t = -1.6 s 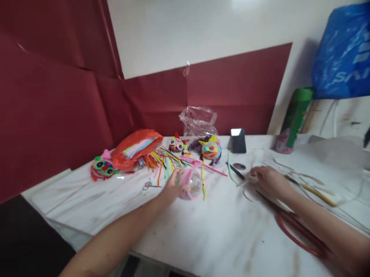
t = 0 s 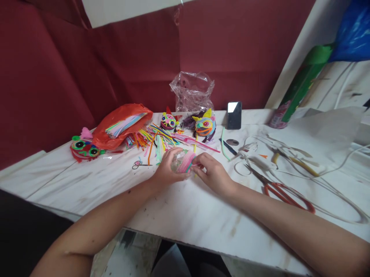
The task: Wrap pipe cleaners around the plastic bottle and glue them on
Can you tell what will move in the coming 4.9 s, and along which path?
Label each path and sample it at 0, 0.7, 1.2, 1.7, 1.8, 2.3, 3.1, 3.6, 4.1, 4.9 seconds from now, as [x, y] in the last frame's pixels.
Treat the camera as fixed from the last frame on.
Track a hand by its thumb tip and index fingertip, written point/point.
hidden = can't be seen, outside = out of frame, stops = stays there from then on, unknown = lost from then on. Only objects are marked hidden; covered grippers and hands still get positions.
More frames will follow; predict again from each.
left hand: [190, 175]/[183, 150] [189, 177]/[184, 152] [189, 175]/[182, 151] [185, 165]/[183, 151] [185, 167]/[183, 150] [177, 154]/[175, 147] [185, 170]/[178, 148] [188, 175]/[182, 151] [189, 172]/[182, 152] [187, 171]/[182, 152]
right hand: [192, 167]/[192, 167] [192, 167]/[195, 166] [193, 165]/[194, 165] [193, 166]/[194, 167] [192, 166]/[194, 165] [199, 155]/[199, 154] [198, 161]/[195, 158] [195, 165]/[195, 166] stops

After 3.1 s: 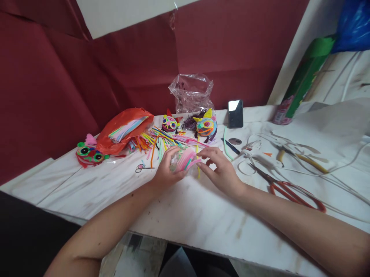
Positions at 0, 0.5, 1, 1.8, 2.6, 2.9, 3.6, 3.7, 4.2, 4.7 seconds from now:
white hot glue gun: [251, 147] [251, 147] [251, 147] [251, 147] [251, 147] [251, 147] [254, 149] [255, 147] [232, 166] [227, 182]
left hand: [187, 172]/[180, 150] [190, 177]/[184, 153] [191, 174]/[184, 154] [190, 173]/[183, 154] [180, 162]/[176, 150] [185, 164]/[177, 149] [182, 160]/[177, 149] [182, 161]/[177, 149] [188, 172]/[180, 151] [189, 176]/[181, 151]
right hand: [199, 162]/[196, 159] [197, 166]/[198, 167] [196, 169]/[197, 170] [195, 168]/[196, 168] [199, 162]/[202, 163] [204, 155]/[204, 156] [255, 156]/[257, 157] [257, 155]/[258, 155] [235, 176]/[228, 181] [231, 192]/[227, 194]

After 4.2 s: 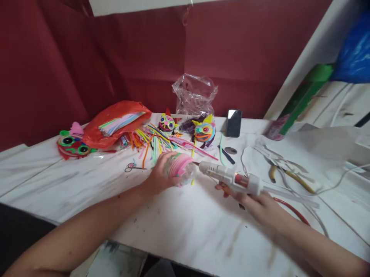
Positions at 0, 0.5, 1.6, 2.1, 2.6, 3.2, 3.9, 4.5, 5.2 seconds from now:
white hot glue gun: [230, 178] [224, 193] [224, 199] [225, 197] [225, 199] [227, 194] [224, 198] [226, 195] [262, 166]
left hand: [184, 179]/[177, 155] [184, 182]/[179, 155] [183, 182]/[179, 156] [184, 182]/[179, 156] [184, 183]/[179, 155] [184, 180]/[178, 155] [184, 181]/[179, 155] [184, 181]/[179, 155] [177, 169]/[173, 153]
right hand: [232, 190]/[224, 192] [227, 206]/[222, 207] [226, 205]/[224, 208] [225, 204]/[224, 206] [226, 204]/[225, 208] [229, 203]/[234, 209] [228, 207]/[233, 214] [226, 206]/[231, 211] [261, 166]/[265, 170]

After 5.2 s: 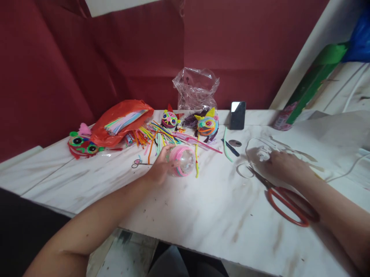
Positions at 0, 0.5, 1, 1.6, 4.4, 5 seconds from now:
clear plastic bottle wrapped in pipe cleaners: [180, 161] [180, 161] [184, 161] [186, 165] hidden [156, 181]
left hand: [180, 163]/[175, 148] [181, 164]/[175, 147] [188, 175]/[179, 150] [189, 179]/[184, 152] unknown
right hand: [265, 157]/[270, 160] [244, 156]/[244, 153] [186, 168]/[193, 155] [188, 171]/[193, 157] [193, 154]/[197, 157] [182, 141]/[182, 142]

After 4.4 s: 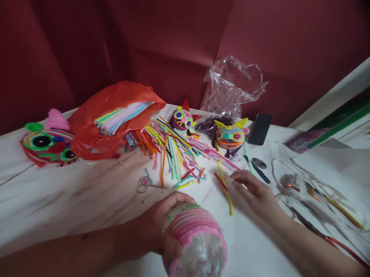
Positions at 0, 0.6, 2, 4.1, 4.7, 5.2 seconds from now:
clear plastic bottle wrapped in pipe cleaners: hidden [191, 231] [193, 248] [190, 228] [213, 215] [211, 214]
pink pipe cleaner: hidden hidden [223, 184] [250, 162] [239, 222] [240, 218]
right hand: [233, 181]/[232, 183] [200, 151]/[201, 153] [221, 187]/[214, 191] [256, 179]/[244, 176] [251, 220]/[243, 220] [251, 219]/[249, 222]

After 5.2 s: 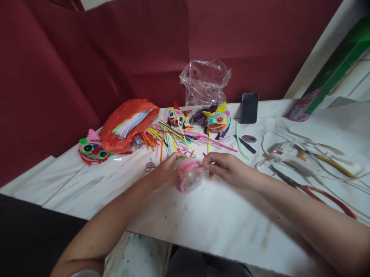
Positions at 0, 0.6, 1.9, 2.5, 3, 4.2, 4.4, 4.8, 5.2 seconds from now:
left hand: [188, 175]/[187, 158] [193, 181]/[189, 161] [189, 179]/[185, 157] [193, 179]/[187, 157] [193, 178]/[187, 157] [193, 177]/[185, 157] stops

